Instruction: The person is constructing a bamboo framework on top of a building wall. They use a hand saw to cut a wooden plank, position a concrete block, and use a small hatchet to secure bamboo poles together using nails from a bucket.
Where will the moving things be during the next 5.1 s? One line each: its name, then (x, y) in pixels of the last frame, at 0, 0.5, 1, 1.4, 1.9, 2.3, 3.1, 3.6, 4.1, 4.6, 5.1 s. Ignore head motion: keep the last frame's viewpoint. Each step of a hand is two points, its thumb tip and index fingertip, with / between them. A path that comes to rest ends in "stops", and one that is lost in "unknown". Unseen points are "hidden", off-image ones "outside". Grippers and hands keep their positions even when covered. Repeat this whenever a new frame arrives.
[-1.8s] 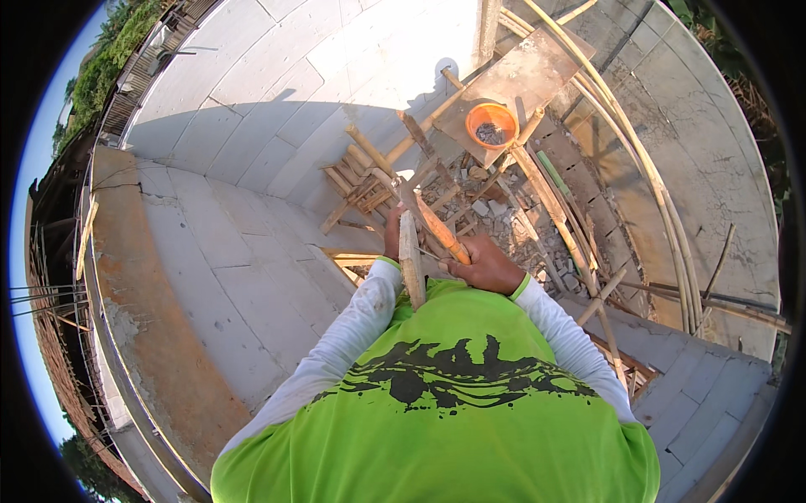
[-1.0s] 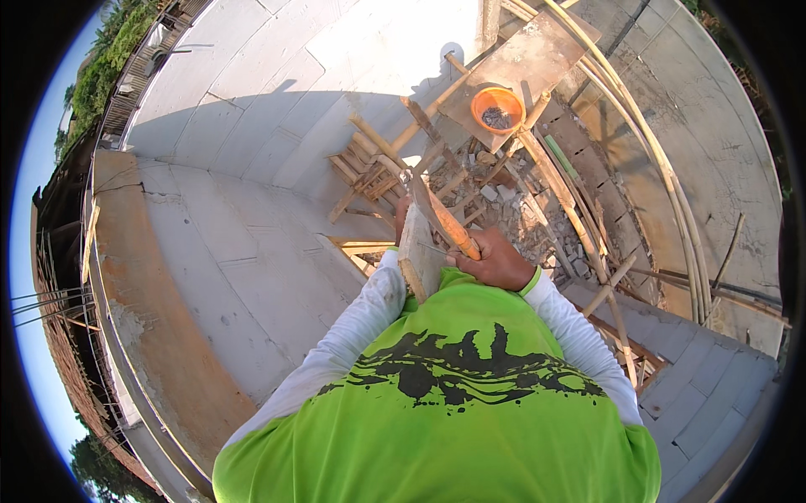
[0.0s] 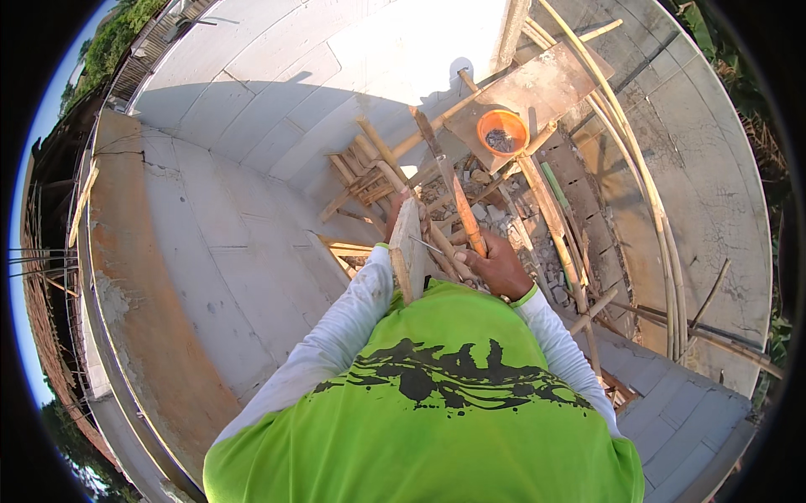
hatchet with orange wooden handle: (463, 209) (475, 208) (449, 231) (423, 252) (426, 236) (436, 256) (494, 218) (472, 179) (481, 175) (432, 170) (331, 166)
grey cement-coated board piece: (407, 249) (393, 244) (404, 249) (388, 273) (386, 265) (395, 273) (389, 241) (398, 185) (414, 170) (365, 191) (366, 218)
steel nail: (431, 246) (403, 239) (411, 249) (388, 265) (385, 255) (397, 259) (404, 241) (417, 188) hidden hidden hidden
left hand: (401, 187)/(419, 210) (379, 175)/(403, 197) (375, 178)/(414, 189) (365, 206)/(402, 219) (371, 205)/(404, 225) (380, 201)/(410, 226) (363, 179)/(390, 204) (337, 128)/(374, 143) (387, 161)/(375, 166) (341, 208)/(365, 217) (364, 213)/(370, 224)
right hand: (460, 253)/(464, 245) (461, 250)/(470, 246) (435, 259)/(436, 255) (421, 272)/(419, 253) (425, 271)/(422, 255) (438, 279)/(439, 264) (466, 241)/(468, 244) (453, 197)/(441, 185) (453, 182)/(457, 162) (400, 203)/(398, 184) (308, 215)/(306, 207)

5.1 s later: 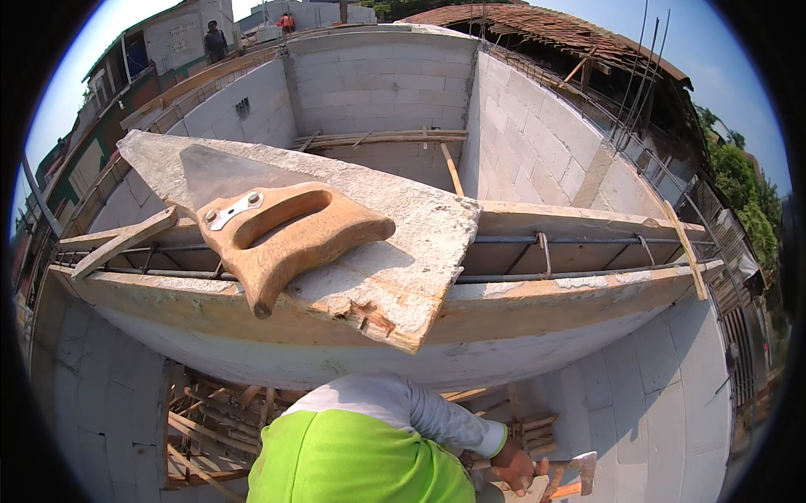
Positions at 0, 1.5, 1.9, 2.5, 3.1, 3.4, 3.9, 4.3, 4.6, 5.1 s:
hatchet with orange wooden handle: (569, 489) outside outside outside outside outside outside outside outside outside
grey cement-coated board piece: (519, 492) outside outside outside outside outside outside outside outside outside
left hand: (523, 493)/(511, 487) outside/(483, 502) outside outside outside outside outside outside outside outside
right hand: (552, 459)/(554, 451) outside outside outside outside outside outside outside outside outside

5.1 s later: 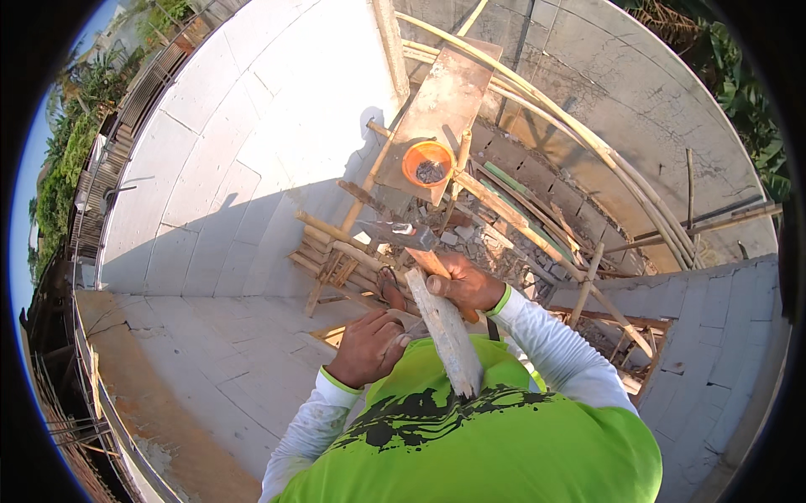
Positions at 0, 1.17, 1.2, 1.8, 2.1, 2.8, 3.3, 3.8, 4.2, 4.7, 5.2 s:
hatchet with orange wooden handle: (426, 259) (526, 220) (523, 218) (440, 249) (442, 244) (455, 294) (450, 304) (470, 318) (447, 315) (452, 324) (456, 325)
grey cement-coated board piece: (445, 332) (467, 272) (465, 266) (422, 277) (379, 288) (317, 277) (310, 265) stops
left hand: (405, 338)/(398, 336) (378, 272)/(383, 280) (380, 273)/(386, 281) (384, 283)/(387, 284) (352, 288)/(358, 292) (300, 274)/(303, 278) (368, 290)/(368, 291) (353, 277)/(356, 284) (343, 283)/(345, 289) (347, 283)/(349, 291) (348, 272)/(350, 278)
right hand: (428, 283)/(409, 281) (510, 230)/(498, 228) (510, 225)/(499, 226) (425, 245)/(435, 262) (432, 250)/(437, 259) (450, 306)/(456, 306) (443, 313)/(450, 313) (463, 326)/(469, 328) (440, 322)/(445, 325) (444, 329)/(450, 335) (449, 334)/(456, 337)

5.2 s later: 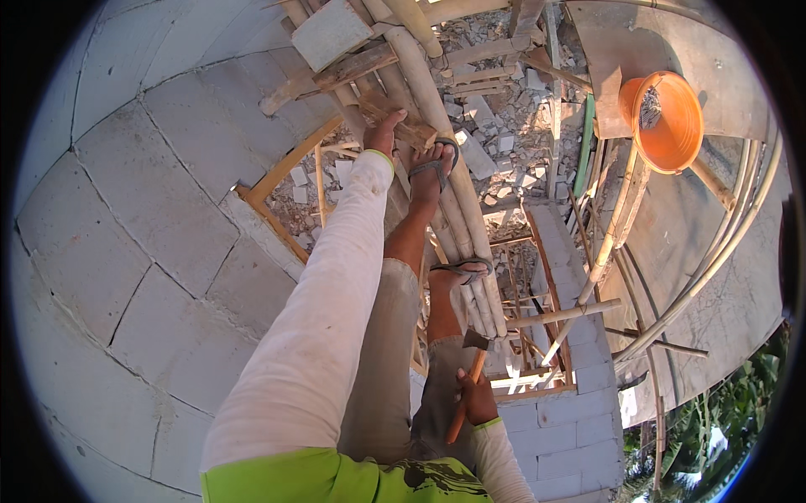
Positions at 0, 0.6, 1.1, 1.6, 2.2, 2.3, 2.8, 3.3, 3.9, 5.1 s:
hatchet with orange wooden handle: (476, 366) (525, 427) (553, 499) outside (520, 486) (527, 486) (564, 451) (501, 393) (407, 437) (390, 455)
short brown wooden plank: (398, 122) (503, 404) (544, 498) outside (468, 492) (418, 493) (316, 457) (434, 473) (567, 455) (552, 330)
left hand: (402, 110)/(396, 112) (513, 431)/(513, 381) outside/(536, 489) outside outside outside/(381, 488) (280, 471)/(281, 451) outside (579, 479)/(583, 469) (577, 355)/(581, 336)
right hand: (460, 374)/(463, 377) (508, 437)/(505, 414) outside/(536, 488) outside (526, 493)/(510, 478) (533, 493)/(521, 479) (547, 455)/(552, 445) (485, 396)/(478, 392) (408, 431)/(403, 431) (389, 452)/(386, 451)

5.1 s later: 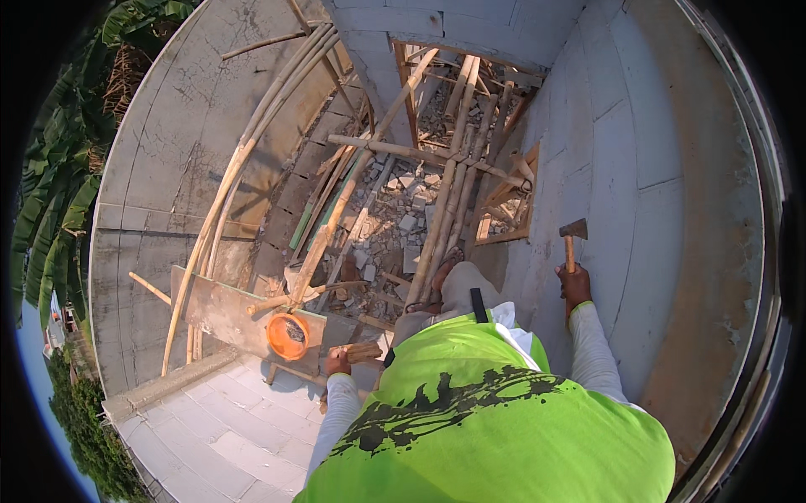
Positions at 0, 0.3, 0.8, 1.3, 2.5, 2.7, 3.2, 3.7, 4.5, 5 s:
hatchet with orange wooden handle: (569, 253) (575, 255) (577, 258) (564, 250) (506, 254) (506, 255) (553, 253) (573, 239) (591, 242) (590, 244)
short brown wooden plank: (358, 353) (358, 344) (369, 280) (410, 268) (468, 279) (471, 280) (433, 224) (449, 224) (457, 202) (460, 203)
left hand: (345, 347)/(344, 347) (345, 346)/(343, 347) (348, 285)/(350, 284) (383, 275)/(386, 273) (428, 276)/(426, 288) (445, 274)/(437, 285) (421, 225)/(416, 231) (442, 225)/(431, 224) (458, 218)/(450, 210) (448, 201)/(448, 205)
right hand: (558, 267)/(561, 269) (562, 269)/(564, 271) (564, 270)/(567, 271) (550, 265)/(552, 264) (496, 275)/(498, 270) (496, 274)/(496, 269) (544, 262)/(544, 263) (559, 243)/(564, 247) (576, 247)/(592, 247) (576, 246)/(593, 245)

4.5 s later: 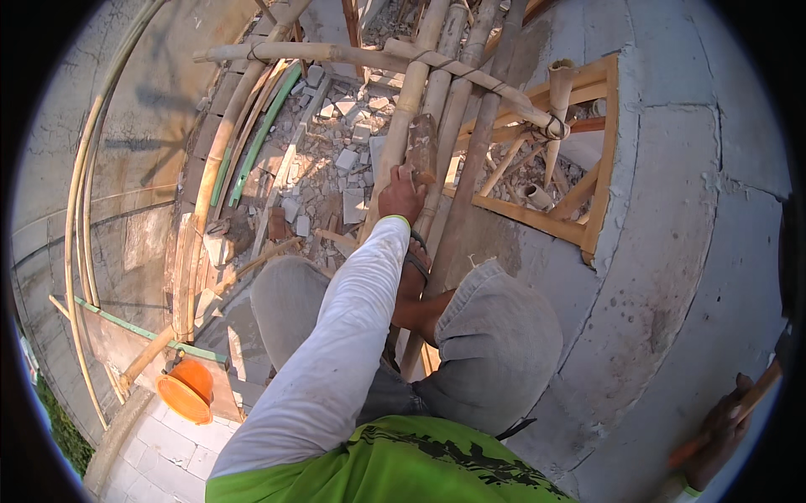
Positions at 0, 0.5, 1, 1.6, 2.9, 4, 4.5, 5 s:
hatchet with orange wooden handle: (756, 392) (752, 393) (748, 390) (574, 267) (454, 208) (456, 208) (461, 211) (466, 216)
short brown wooden plank: (422, 151) (428, 153) (418, 164) (421, 166) (420, 170) (424, 171) (436, 181) (444, 180)
left hand: (424, 186)/(408, 169) (403, 150)/(402, 156) (374, 147)/(364, 147) (398, 158)/(398, 154) (423, 172)/(423, 167) (406, 176)/(419, 150) (431, 191)/(438, 168) (437, 185)/(437, 179)
right hand: (737, 401)/(741, 376) (736, 395)/(742, 372) (732, 390)/(739, 366) (549, 277)/(547, 264) (444, 226)/(451, 216) (445, 222)/(451, 223) (451, 225)/(454, 226) (450, 227)/(460, 220)

